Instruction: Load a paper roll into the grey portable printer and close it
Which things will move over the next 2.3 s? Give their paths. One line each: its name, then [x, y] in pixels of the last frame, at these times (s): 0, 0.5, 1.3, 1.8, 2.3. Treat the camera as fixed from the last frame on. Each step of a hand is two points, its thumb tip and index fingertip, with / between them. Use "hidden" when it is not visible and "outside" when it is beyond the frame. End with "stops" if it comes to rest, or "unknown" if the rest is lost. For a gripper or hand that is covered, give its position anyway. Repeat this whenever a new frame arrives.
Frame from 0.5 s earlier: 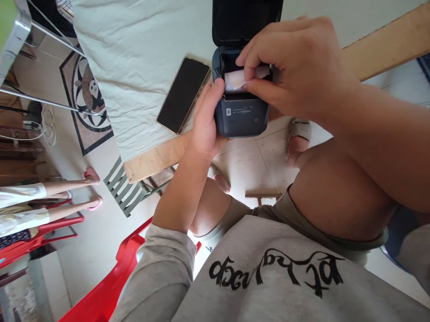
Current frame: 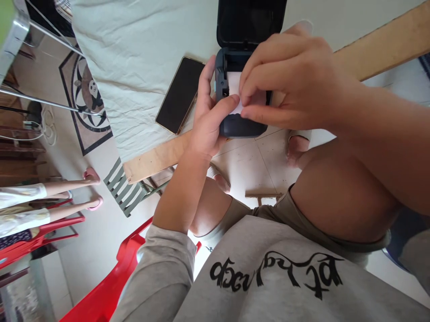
pinkish wide-core paper roll: [239, 86] [248, 104] [247, 109] [250, 111] [236, 113]
left hand: [240, 90]/[219, 48] [239, 100]/[217, 50] [234, 83]/[232, 69] [212, 74]/[240, 61] [206, 77]/[233, 79]

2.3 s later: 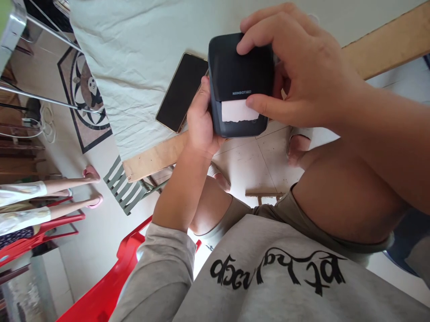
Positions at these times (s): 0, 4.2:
right hand: [256, 101]/[242, 49] [272, 78]/[261, 32]

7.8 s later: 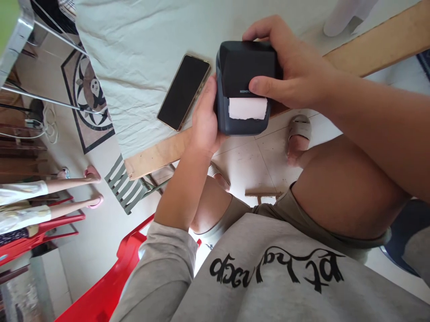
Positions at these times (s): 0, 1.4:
white narrow-core paper roll: [248, 107] [246, 92]
right hand: [253, 86]/[247, 40] [271, 63]/[267, 25]

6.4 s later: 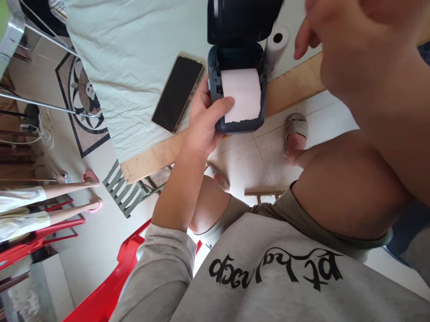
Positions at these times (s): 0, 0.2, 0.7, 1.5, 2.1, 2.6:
grey portable printer: [237, 89] [239, 87] [233, 83] [223, 79] [215, 77] [221, 77]
pinkish wide-core paper roll: [241, 89] [243, 106] [239, 107] [224, 106] [214, 105] [217, 99]
left hand: [236, 94]/[229, 74] [235, 92]/[230, 72] [224, 77]/[230, 76] unknown
right hand: outside [306, 22]/[280, 9] [294, 25]/[278, 2] [278, 47]/[274, 9] [285, 45]/[274, 8] [290, 46]/[274, 12]

